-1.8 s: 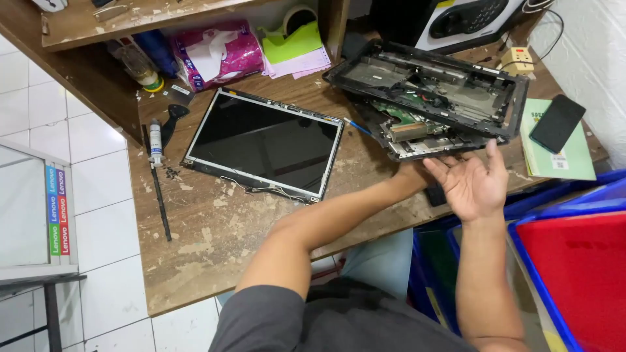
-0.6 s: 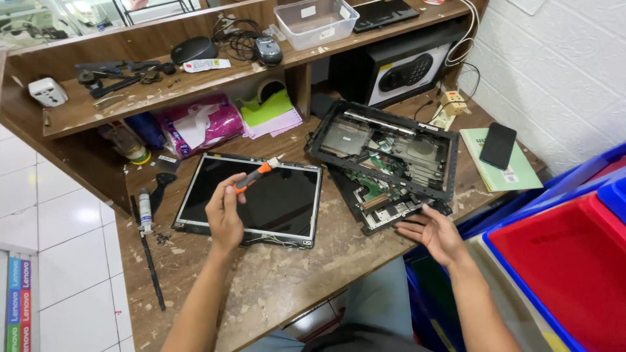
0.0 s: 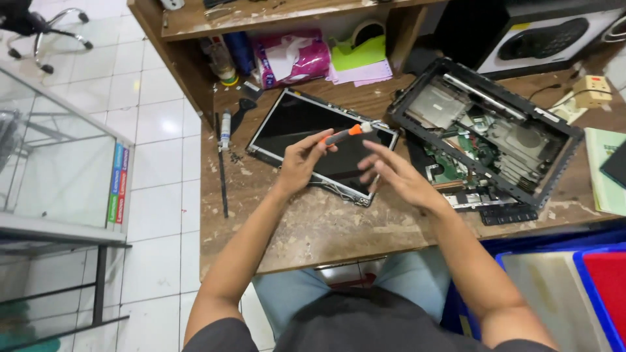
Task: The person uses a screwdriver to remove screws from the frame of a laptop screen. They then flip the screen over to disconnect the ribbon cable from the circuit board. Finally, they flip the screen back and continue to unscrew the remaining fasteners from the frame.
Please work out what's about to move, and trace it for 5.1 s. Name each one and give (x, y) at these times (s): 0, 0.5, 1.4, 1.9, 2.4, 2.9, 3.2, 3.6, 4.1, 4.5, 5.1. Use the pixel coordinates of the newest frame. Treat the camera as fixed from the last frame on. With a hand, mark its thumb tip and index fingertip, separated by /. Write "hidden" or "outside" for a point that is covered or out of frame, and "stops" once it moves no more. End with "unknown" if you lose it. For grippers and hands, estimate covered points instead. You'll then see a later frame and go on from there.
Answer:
orange and grey screwdriver: (342, 135) (377, 138) (388, 150) (390, 152) (388, 148) (395, 142) (397, 142) (394, 143) (371, 145) (374, 150) (367, 150)
laptop LCD panel: (323, 145) (320, 147) (324, 164) (328, 183) (328, 182) (328, 185) stops
black laptop lid cover: (322, 148) (319, 150) (324, 167) (329, 186) stops
left hand: (324, 141)/(330, 127) (277, 124)/(267, 116) (260, 156)/(258, 167) (264, 187)/(256, 201) (277, 158)/(277, 149) (276, 149)/(274, 149) (274, 149)/(273, 150) (261, 147)/(266, 144) (247, 159)/(248, 155) (251, 164)/(251, 159) (249, 160)/(251, 154)
right hand: (376, 169)/(362, 153) (369, 136)/(375, 141) (386, 152)/(393, 147) (384, 157)/(388, 144) (382, 151)/(387, 143) (389, 145)/(397, 143) (391, 145)/(401, 142) (389, 148)/(396, 148) (368, 151)/(368, 143) (369, 155)/(363, 145) (362, 155)/(361, 143)

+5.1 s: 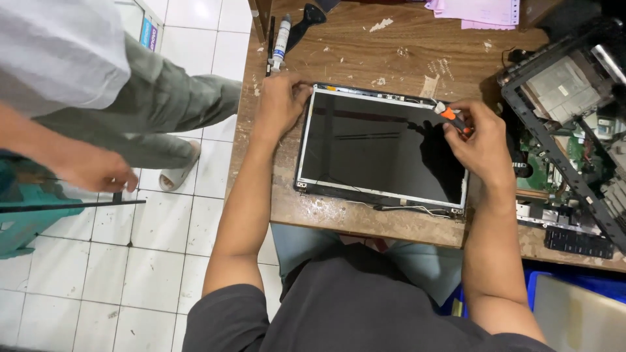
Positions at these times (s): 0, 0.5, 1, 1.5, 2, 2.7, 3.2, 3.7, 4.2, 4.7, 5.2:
orange and grey screwdriver: (455, 120) (424, 129) (326, 169) (307, 177) (304, 183) (301, 189) hidden hidden hidden hidden hidden
left hand: (307, 90)/(311, 83) (319, 101)/(316, 89) (320, 102)/(318, 86) (322, 99)/(318, 85) (323, 97)/(318, 85) (288, 198)/(291, 159) (312, 183)/(300, 181) (316, 192)/(310, 177) (305, 195)/(309, 188) (311, 197)/(315, 173) (313, 200)/(314, 176)
right hand: (446, 125)/(451, 108) (417, 132)/(429, 122) (327, 169)/(334, 153) (305, 176)/(307, 171) (295, 187)/(305, 178) (296, 189)/(303, 173) (292, 175)/(300, 169) (298, 185)/(294, 167) (304, 184)/(296, 177) (308, 186)/(295, 178) (305, 187)/(293, 171)

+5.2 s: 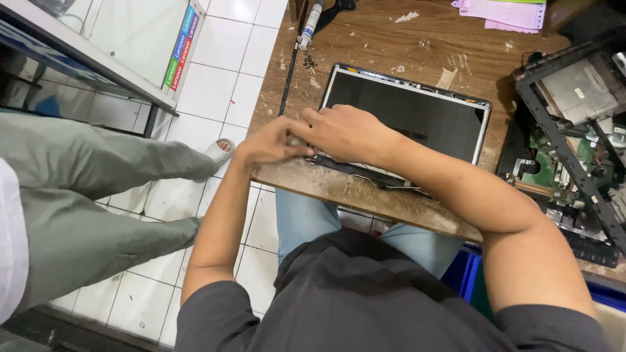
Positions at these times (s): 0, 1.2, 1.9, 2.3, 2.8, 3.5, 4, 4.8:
orange and grey screwdriver: hidden (340, 117) (390, 90) (439, 104) (499, 131) (523, 171) (508, 191) (504, 194)
left hand: (321, 160)/(325, 138) (308, 122)/(313, 120) (345, 112)/(346, 109) (402, 105)/(401, 107) (457, 122)/(470, 120) (485, 176)/(495, 163) (474, 190)/(492, 189) (475, 194)/(487, 194)
right hand: (314, 148)/(306, 131) (340, 124)/(345, 111) (394, 86)/(402, 83) (439, 102)/(450, 99) (507, 128)/(514, 127) (532, 169)/(554, 160) (510, 186)/(519, 178) (492, 192)/(507, 194)

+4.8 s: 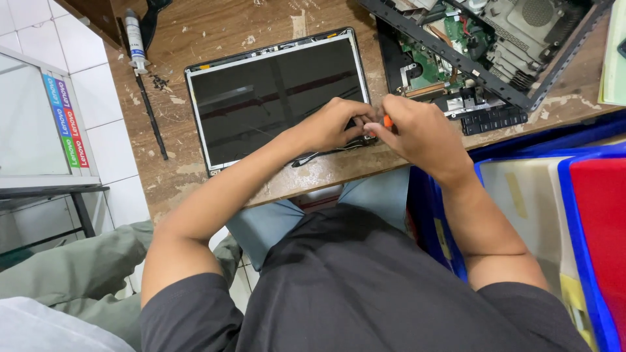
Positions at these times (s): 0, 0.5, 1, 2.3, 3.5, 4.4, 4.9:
orange and grey screwdriver: (386, 121) (381, 118) hidden (380, 112) hidden (372, 127) (385, 119)
left hand: (370, 131)/(378, 126) (375, 129)/(372, 125) (379, 141)/(375, 122) (385, 132)/(373, 118) (385, 136)/(374, 123) (364, 146)/(362, 115) (345, 136)/(344, 119)
right hand: (377, 124)/(389, 120) (372, 130)/(378, 121) (373, 131)/(379, 122) (373, 118)/(389, 108) (372, 117)/(384, 109) (383, 125)/(375, 123) (392, 126)/(390, 117)

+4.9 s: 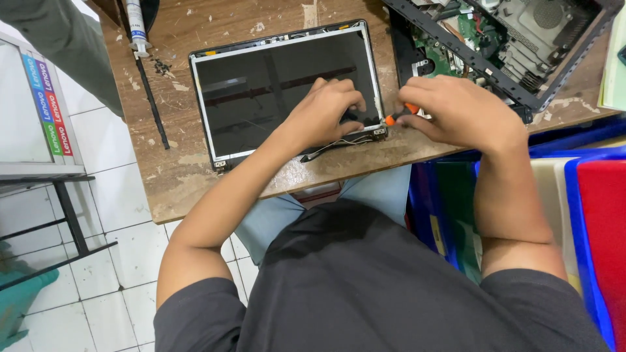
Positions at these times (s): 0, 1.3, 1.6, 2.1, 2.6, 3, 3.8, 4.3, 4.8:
orange and grey screwdriver: (401, 113) (371, 95) (409, 72) (396, 133) (393, 137) (396, 137) (401, 135) (401, 135) (389, 137)
left hand: (358, 129)/(357, 112) (339, 95)/(341, 82) (267, 115)/(261, 86) (224, 177)/(224, 166) (220, 170)/(221, 168) (215, 169)/(216, 168) (193, 163)/(190, 146) (201, 135)/(201, 127) (199, 126)/(204, 133)
right hand: (408, 121)/(406, 111) (369, 101)/(386, 83) (420, 69)/(432, 44) (384, 147)/(389, 137) (380, 142)/(380, 135) (382, 137)/(383, 135) (387, 130)/(390, 132) (387, 128)/(386, 129) (385, 139)/(383, 136)

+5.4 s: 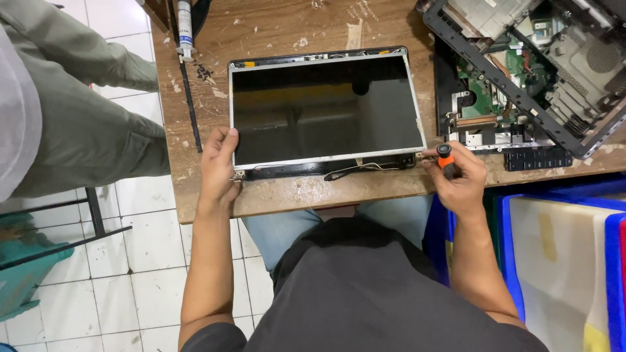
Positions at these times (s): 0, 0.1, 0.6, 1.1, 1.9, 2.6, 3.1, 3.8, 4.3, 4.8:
orange and grey screwdriver: (447, 163) (447, 162) (440, 166) (444, 156) (421, 152) (423, 116) stops
laptop LCD panel: (326, 110) (326, 110) (319, 99) (312, 93) (313, 90) (324, 85) (337, 109) (336, 174) (331, 181) (330, 173)
left hand: (230, 128)/(235, 137) (230, 128)/(235, 137) (218, 132)/(221, 136) (209, 137)/(212, 141) (208, 135)/(214, 138) (215, 130)/(216, 129) (228, 125)/(224, 127) (243, 158)/(233, 150) (242, 161)/(236, 152) (256, 169)/(251, 159)
right hand: (422, 159)/(423, 158) (423, 158)/(423, 156) (416, 159)/(418, 160) (424, 157)/(431, 141) (430, 146)/(427, 136) (425, 122)/(428, 101) (426, 128)/(432, 121) (432, 161)/(427, 155) (424, 148)/(421, 159) (421, 142)/(415, 153)

